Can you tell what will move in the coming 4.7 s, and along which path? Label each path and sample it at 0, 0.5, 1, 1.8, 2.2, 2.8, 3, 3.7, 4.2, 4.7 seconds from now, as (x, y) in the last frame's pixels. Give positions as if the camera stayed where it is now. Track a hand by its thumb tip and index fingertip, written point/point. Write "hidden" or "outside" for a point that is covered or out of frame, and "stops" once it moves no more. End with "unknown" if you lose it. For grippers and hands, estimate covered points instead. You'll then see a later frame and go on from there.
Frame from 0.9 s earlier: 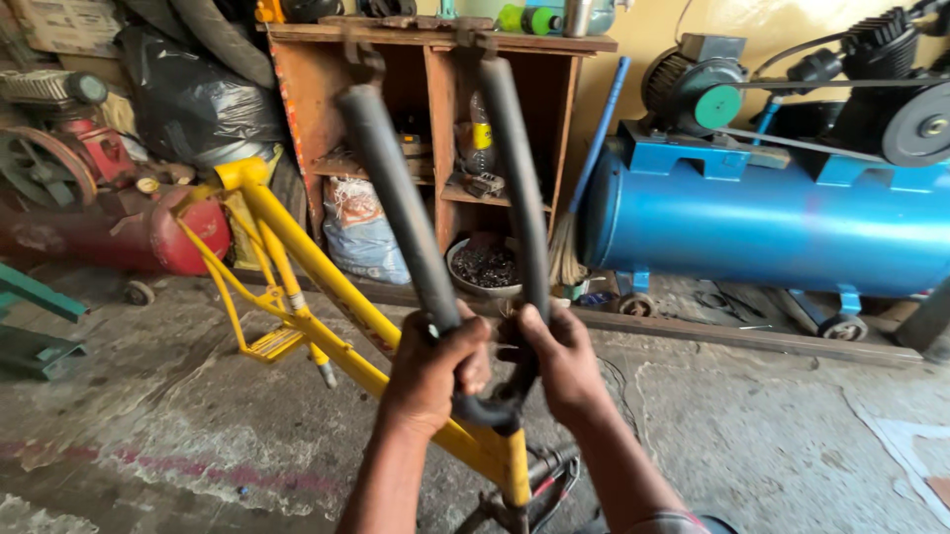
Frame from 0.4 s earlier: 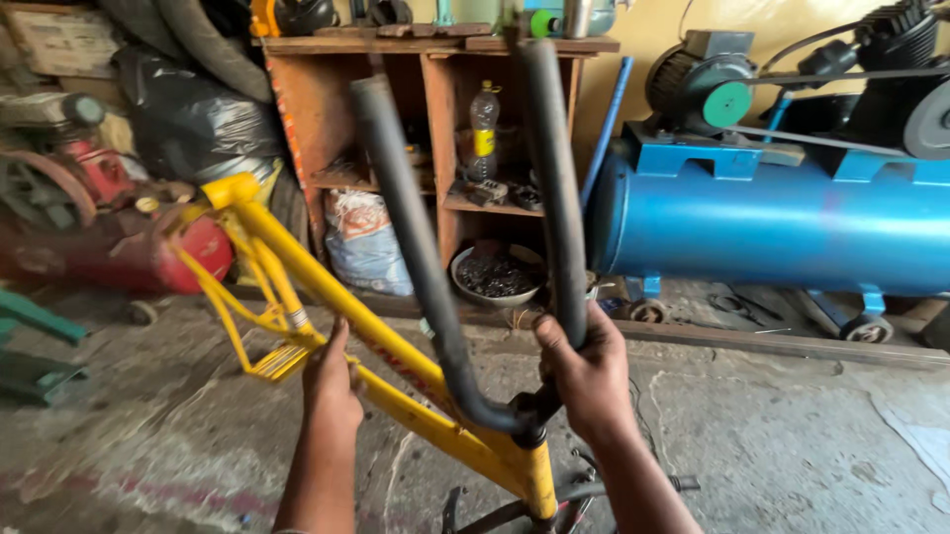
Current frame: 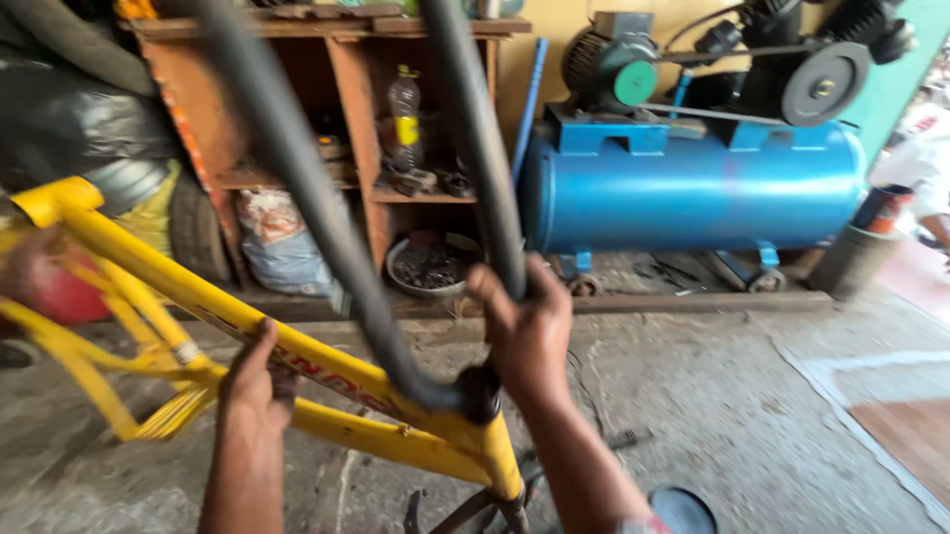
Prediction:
yellow bicycle frame with black fork: (230, 314) (229, 327) (270, 358) (291, 352) (332, 334) (416, 379) (359, 364) (372, 452) stops
left hand: (268, 324)/(278, 327) (331, 317)/(314, 303) (407, 350)/(394, 347) (29, 439)/outside (60, 450)/(13, 440) outside outside outside outside outside
right hand: (467, 276)/(484, 286) (562, 210)/(579, 228) (602, 257)/(612, 262) (402, 359)/(414, 314) (430, 368)/(442, 324) (187, 474)/(179, 404) outside outside outside outside

